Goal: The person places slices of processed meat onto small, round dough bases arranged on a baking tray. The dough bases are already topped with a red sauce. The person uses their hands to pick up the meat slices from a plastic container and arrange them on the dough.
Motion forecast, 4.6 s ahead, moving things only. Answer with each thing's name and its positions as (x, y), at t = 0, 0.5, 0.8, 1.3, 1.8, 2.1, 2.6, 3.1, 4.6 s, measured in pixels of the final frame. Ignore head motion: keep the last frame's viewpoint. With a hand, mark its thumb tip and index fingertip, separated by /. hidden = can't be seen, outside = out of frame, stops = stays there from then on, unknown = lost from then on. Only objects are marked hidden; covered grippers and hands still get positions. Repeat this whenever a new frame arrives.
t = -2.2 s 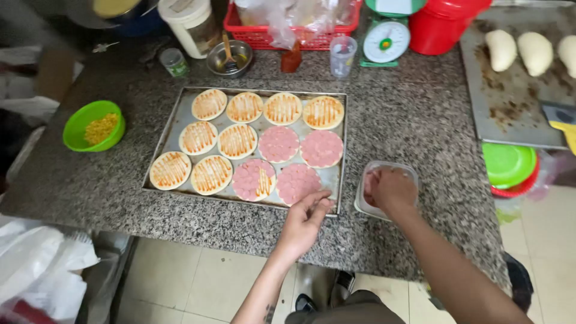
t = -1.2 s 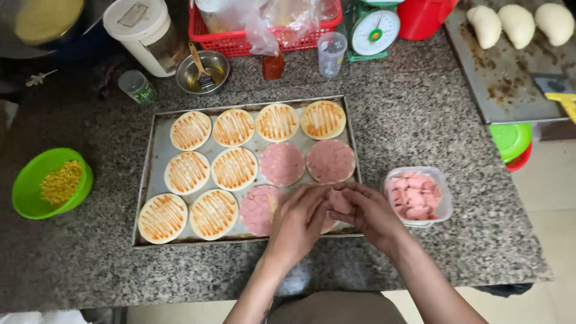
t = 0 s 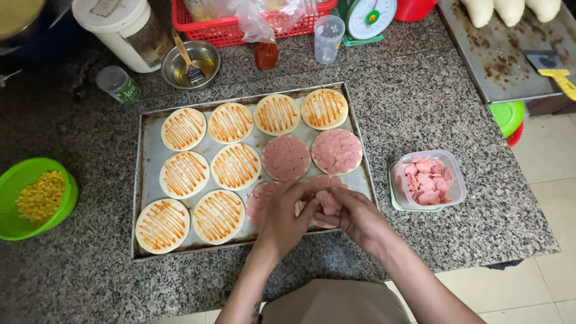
handful of pink meat slices: (328, 202) (325, 209) (326, 211) (334, 207) (335, 209) (331, 210) (326, 210) (326, 210) (315, 214)
left hand: (316, 195)/(320, 188) (318, 204)/(323, 196) (319, 201)/(318, 199) (281, 209)/(281, 206) (292, 206)/(286, 208) (292, 205)/(285, 208) (300, 197)/(298, 207) (281, 206)/(277, 209) (306, 214)/(305, 215)
right hand: (333, 182)/(323, 198) (333, 182)/(312, 197) (327, 195)/(316, 197) (334, 203)/(327, 193) (330, 205)/(325, 202) (329, 203)/(326, 203) (322, 205)/(318, 205) (321, 202)/(316, 201) (312, 202)/(306, 200)

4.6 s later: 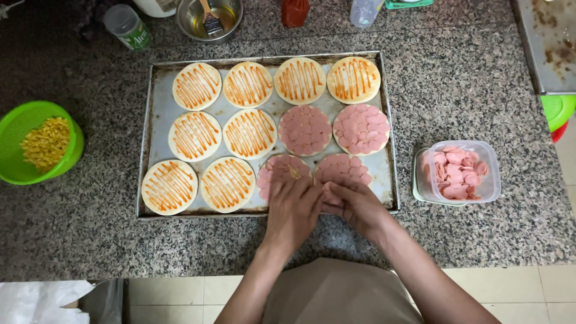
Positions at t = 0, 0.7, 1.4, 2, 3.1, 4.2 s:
handful of pink meat slices: (331, 194) (341, 188) (334, 193) (319, 199) (326, 186) (331, 182)
left hand: (323, 195)/(321, 195) (302, 201)/(297, 200) (302, 199)/(291, 202) (310, 192)/(308, 189) (292, 168)/(285, 172) (301, 184)/(297, 184)
right hand: (329, 182)/(322, 179) (338, 183)/(335, 179) (333, 186)/(332, 185) (316, 195)/(310, 191) (327, 177)/(323, 180) (322, 179)/(326, 173)

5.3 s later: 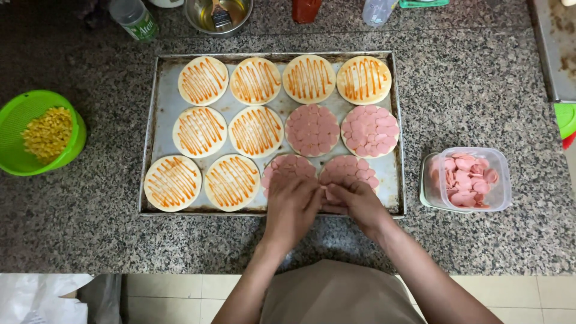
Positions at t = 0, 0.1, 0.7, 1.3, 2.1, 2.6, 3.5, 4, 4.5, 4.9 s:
handful of pink meat slices: (331, 193) (332, 191) (338, 192) (341, 191) (342, 186) (323, 162) (292, 126) stops
left hand: (322, 191)/(320, 189) (314, 187)/(311, 182) (307, 192)/(304, 195) (302, 192)/(293, 190) (295, 198)/(294, 193) (309, 202)/(303, 200) (260, 113)/(258, 116) (259, 111)/(251, 114) (263, 109)/(260, 108) (262, 112)/(259, 109)
right hand: (326, 185)/(322, 181) (331, 182)/(326, 180) (336, 183)/(329, 181) (338, 184)/(331, 178) (348, 179)/(330, 169) (315, 195)/(302, 176) (292, 125)/(289, 120) (293, 122)/(290, 120) stops

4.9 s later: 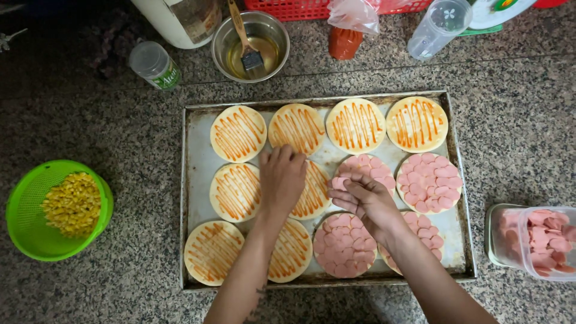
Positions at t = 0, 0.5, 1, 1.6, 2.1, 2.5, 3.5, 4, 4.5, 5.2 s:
handful of pink meat slices: (341, 184) (333, 188) (332, 193) (337, 190) (335, 192) (331, 195) (335, 196) (333, 205) (328, 206) (328, 210)
round pink meat slice: hidden hidden (293, 189) (302, 175) stops
left hand: (307, 165)/(303, 162) (320, 187)/(317, 184) (306, 188)/(303, 189) (304, 176)/(299, 178) (329, 188)/(325, 186) (323, 198)/(319, 201) (305, 186)/(297, 189) (328, 206)/(325, 199) (320, 206)/(316, 207) (318, 210)/(317, 211)
right hand: (345, 180)/(339, 174) (336, 184)/(330, 178) (335, 190)/(329, 187) (339, 188)/(335, 183) (339, 184)/(332, 185) (338, 187)/(332, 190) (339, 191)/(334, 187) (334, 198)/(326, 194) (329, 202)/(323, 196) (329, 199)/(323, 203)

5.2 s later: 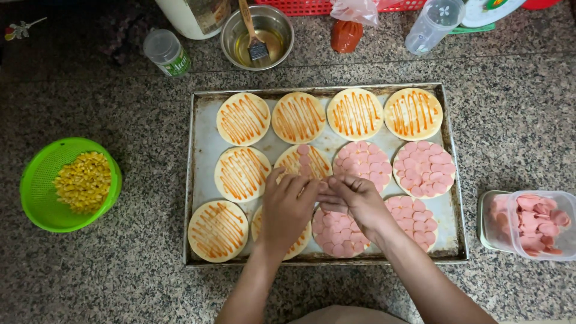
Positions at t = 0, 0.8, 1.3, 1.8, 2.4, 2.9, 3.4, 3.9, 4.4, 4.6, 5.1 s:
handful of pink meat slices: (327, 189) (329, 192) (325, 188) (344, 186) (338, 189) hidden hidden hidden hidden hidden hidden
round pink meat slice: hidden hidden (316, 186) (302, 184) (306, 181) stops
left hand: (317, 186)/(316, 186) (323, 193)/(322, 192) (316, 189)/(312, 189) (311, 185)/(308, 187) (304, 182)/(300, 186) (338, 197)/(331, 194) (360, 165)/(359, 164) (355, 165)/(350, 165) (379, 176)/(378, 173) (425, 204)/(424, 196) (489, 234)/(477, 226)
right hand: (328, 179)/(322, 183) (326, 189)/(317, 175) (330, 187)/(323, 181) (345, 182)/(340, 180) (343, 180)/(336, 180) (344, 193)/(334, 197) (401, 195)/(388, 195) (396, 195)/(384, 195) (458, 204)/(446, 198) (539, 215)/(533, 209) (496, 230)/(496, 205)

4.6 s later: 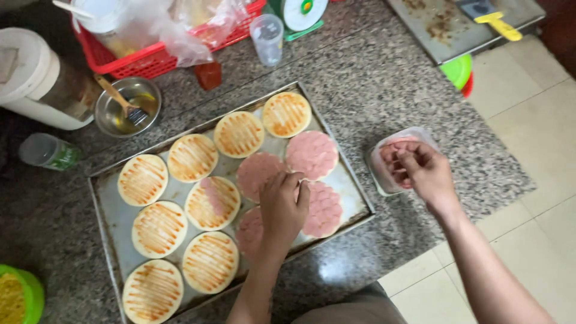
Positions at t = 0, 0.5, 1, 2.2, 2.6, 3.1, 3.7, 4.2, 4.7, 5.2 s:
handful of pink meat slices: hidden hidden (416, 146) (256, 235) (244, 233) (245, 218) (250, 211) (247, 211) (234, 213) (237, 193)
round pink meat slice: hidden hidden hidden hidden (234, 236) (211, 230) (224, 218) (222, 220) stops
left hand: (306, 185)/(305, 179) (356, 187)/(352, 184) (367, 196)/(362, 192) (236, 237)/(237, 226) (229, 235)/(228, 236) (216, 226)/(216, 229) (224, 218)/(222, 225) (222, 218)/(217, 226) (221, 215)/(219, 217) (196, 188)/(196, 191)
right hand: (399, 153)/(396, 149) (393, 177)/(385, 157) (414, 146)/(403, 141) (245, 228)/(243, 228) (238, 225)/(238, 224) (239, 211)/(240, 212) (245, 202)/(246, 202) (244, 202)/(242, 203) (232, 204)/(228, 212) (232, 185)/(227, 184)

